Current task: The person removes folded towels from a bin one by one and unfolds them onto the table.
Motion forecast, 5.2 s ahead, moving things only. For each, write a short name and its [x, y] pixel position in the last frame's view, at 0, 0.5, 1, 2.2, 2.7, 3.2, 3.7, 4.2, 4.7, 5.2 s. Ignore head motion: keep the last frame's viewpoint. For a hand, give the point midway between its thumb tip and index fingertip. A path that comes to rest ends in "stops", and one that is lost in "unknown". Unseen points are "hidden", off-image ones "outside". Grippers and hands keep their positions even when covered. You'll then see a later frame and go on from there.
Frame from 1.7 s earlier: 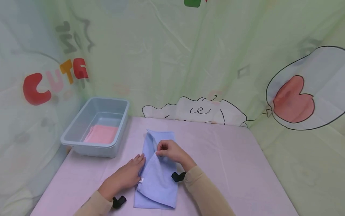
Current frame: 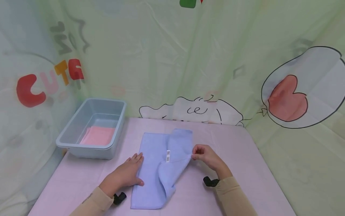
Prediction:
light blue towel: [161, 169] [162, 169] [163, 169] [162, 168] [162, 168] [162, 168] [163, 169] [166, 171] stops
right hand: [200, 156] [206, 158] [210, 159] [194, 156] [186, 159] [188, 165] [200, 178] [208, 190] [209, 196] [203, 170]

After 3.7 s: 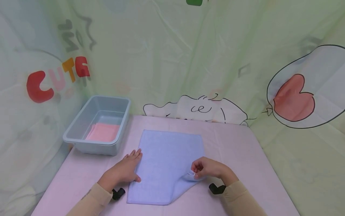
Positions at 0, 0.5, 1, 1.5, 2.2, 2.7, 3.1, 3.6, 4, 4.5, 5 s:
right hand: [203, 176] [211, 189] [212, 194] [206, 169] [182, 152] [181, 154] [183, 151] [187, 145] [192, 143] [195, 141] [186, 157]

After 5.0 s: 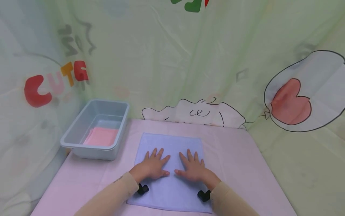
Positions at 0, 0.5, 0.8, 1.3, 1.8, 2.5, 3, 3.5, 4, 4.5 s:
left hand: [178, 164] [176, 180] unknown
right hand: [185, 161] [183, 180] [185, 186] [187, 193] [188, 195] [190, 201] [202, 180] [214, 175] stops

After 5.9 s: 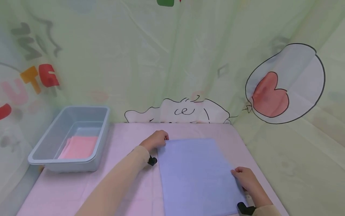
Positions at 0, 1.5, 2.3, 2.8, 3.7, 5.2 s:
light blue towel: [198, 176] [230, 177] stops
left hand: [173, 142] [201, 145] [205, 161] [206, 162] [215, 182] [192, 143]
right hand: [240, 173] [273, 178] [251, 177] [251, 175] [238, 152] [234, 145]

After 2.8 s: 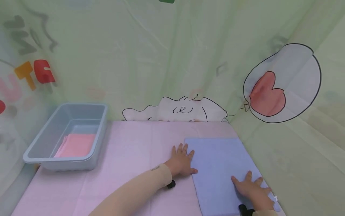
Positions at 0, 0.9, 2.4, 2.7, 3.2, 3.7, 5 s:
left hand: [204, 161] [212, 180] [190, 141] [173, 132] [127, 140] [90, 148] [63, 161]
right hand: [248, 173] [236, 150] [231, 144] [224, 136] [207, 127] [183, 126] [144, 121]

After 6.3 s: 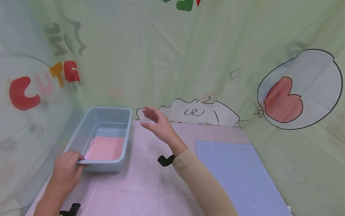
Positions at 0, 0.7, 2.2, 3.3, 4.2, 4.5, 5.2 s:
blue-gray plastic bin: [101, 140] [111, 145] [117, 146] stops
folded pink towel: [106, 149] [116, 155] [121, 157] stops
left hand: [94, 162] [105, 166] [109, 172] stops
right hand: [151, 115] [141, 109] [124, 123] [125, 131] [128, 140] [128, 142] [127, 147]

